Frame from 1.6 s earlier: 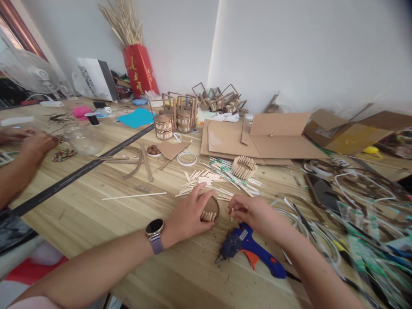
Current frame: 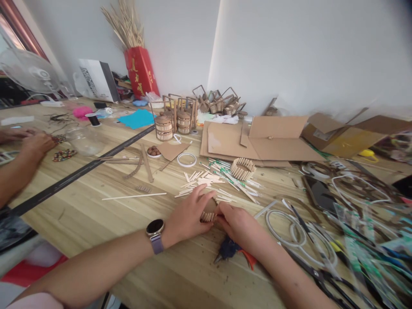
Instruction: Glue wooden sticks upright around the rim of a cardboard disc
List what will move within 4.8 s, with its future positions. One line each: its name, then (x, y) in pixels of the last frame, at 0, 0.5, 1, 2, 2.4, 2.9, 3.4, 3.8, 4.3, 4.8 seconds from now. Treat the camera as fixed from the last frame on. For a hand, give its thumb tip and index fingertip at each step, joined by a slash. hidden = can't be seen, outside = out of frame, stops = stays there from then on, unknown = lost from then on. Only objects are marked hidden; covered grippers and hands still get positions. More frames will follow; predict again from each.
blue hot glue gun: (235, 247) (235, 247) (244, 242) (255, 228) (255, 229) (254, 231) stops
right hand: (220, 217)/(216, 218) (244, 237)/(255, 244) (257, 259)/(259, 255) (244, 235)/(243, 240) (242, 234)/(234, 222) (241, 235)/(232, 224) stops

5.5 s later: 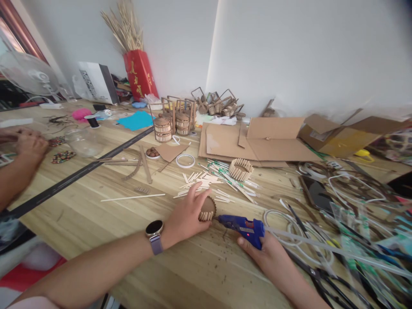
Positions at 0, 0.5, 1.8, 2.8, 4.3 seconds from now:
blue hot glue gun: (249, 229) (252, 248) (245, 251) stops
short wooden stick: hidden hidden (227, 202) (215, 217) hidden
right hand: (236, 233)/(230, 223) (244, 258)/(257, 275) (236, 213)/(230, 215) (219, 219)/(218, 220) (221, 214)/(217, 207)

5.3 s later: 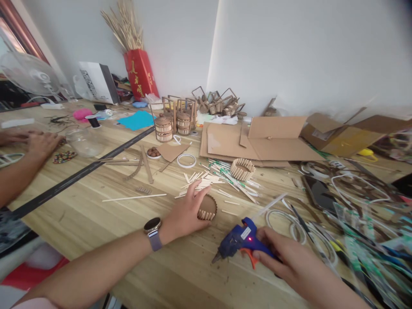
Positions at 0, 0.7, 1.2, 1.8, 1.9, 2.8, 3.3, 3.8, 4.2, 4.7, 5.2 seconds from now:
blue hot glue gun: (247, 239) (255, 232) (252, 232) (250, 232) (251, 232) (250, 232) (250, 231) (244, 254) stops
short wooden stick: (229, 213) (229, 213) (229, 213) (229, 213) (229, 213) (229, 213) (229, 213) (229, 213) (229, 213) (228, 206) (218, 217)
right hand: (253, 248)/(258, 253) (242, 238)/(238, 237) (238, 236)/(232, 228) (237, 235)/(230, 225) (237, 235)/(230, 224) (237, 235)/(230, 222) (236, 233)/(230, 223) (243, 251)/(256, 275) (238, 216)/(235, 215) (233, 211)/(230, 215) (220, 217)/(218, 220)

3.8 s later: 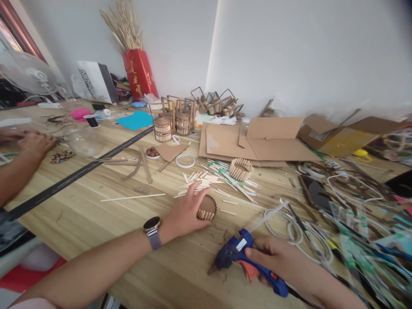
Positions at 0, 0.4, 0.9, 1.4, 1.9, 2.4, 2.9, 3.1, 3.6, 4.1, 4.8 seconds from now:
blue hot glue gun: (242, 252) (242, 254) (242, 254) (242, 254) (242, 254) (242, 254) (242, 254) (242, 254) (241, 252) (267, 224) (259, 235)
short wooden stick: (228, 212) (227, 212) (227, 206) (217, 216) (216, 215) hidden hidden hidden hidden hidden hidden
left hand: (205, 222)/(211, 189) (206, 223)/(211, 189) (206, 223)/(212, 189) (207, 223)/(212, 189) (207, 222)/(214, 189) (208, 224)/(214, 190) (206, 226)/(215, 191) (210, 230)/(212, 186) (206, 222)/(212, 186) stops
right hand: (241, 250)/(254, 273) (236, 216)/(233, 215) (231, 210)/(228, 214) (219, 217)/(216, 219) (218, 215)/(216, 220) (217, 215)/(217, 221) (221, 214)/(218, 209) (236, 231)/(246, 241) (250, 263)/(252, 263) (259, 238)/(268, 247) (245, 237)/(241, 234)

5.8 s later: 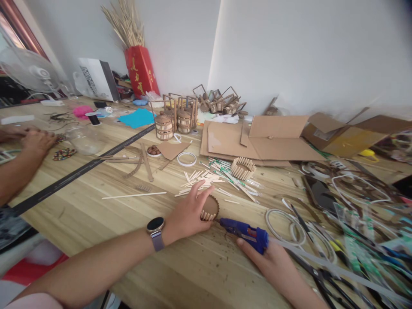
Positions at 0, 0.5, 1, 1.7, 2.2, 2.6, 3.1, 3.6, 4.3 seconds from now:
blue hot glue gun: (252, 235) (252, 235) (251, 235) (259, 238) (245, 255) stops
short wooden stick: (232, 202) (232, 202) (232, 202) (232, 202) (232, 202) (230, 205) (231, 204) (219, 217) hidden
right hand: (236, 238)/(231, 230) (236, 237)/(232, 229) (237, 237)/(232, 231) (244, 235)/(250, 259) (250, 226)/(258, 237) (238, 207)/(230, 204) (234, 206)/(234, 212) (223, 220)/(220, 223) (218, 217)/(219, 224)

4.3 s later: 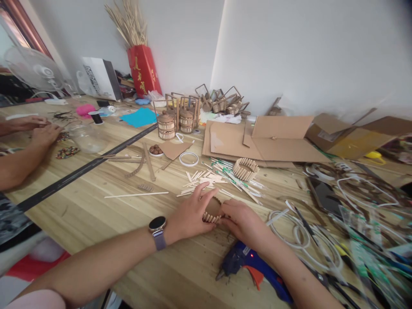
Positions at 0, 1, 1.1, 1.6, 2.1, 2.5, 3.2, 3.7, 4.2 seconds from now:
blue hot glue gun: (248, 258) (248, 258) (248, 257) (249, 247) (267, 231) (263, 232) (256, 237) stops
right hand: (220, 218)/(222, 225) (257, 259)/(265, 260) (260, 273)/(265, 266) (259, 255)/(261, 258) (255, 243)/(267, 253) (248, 237)/(248, 241) (242, 241)/(236, 234) (240, 240)/(233, 231) (239, 239)/(234, 231)

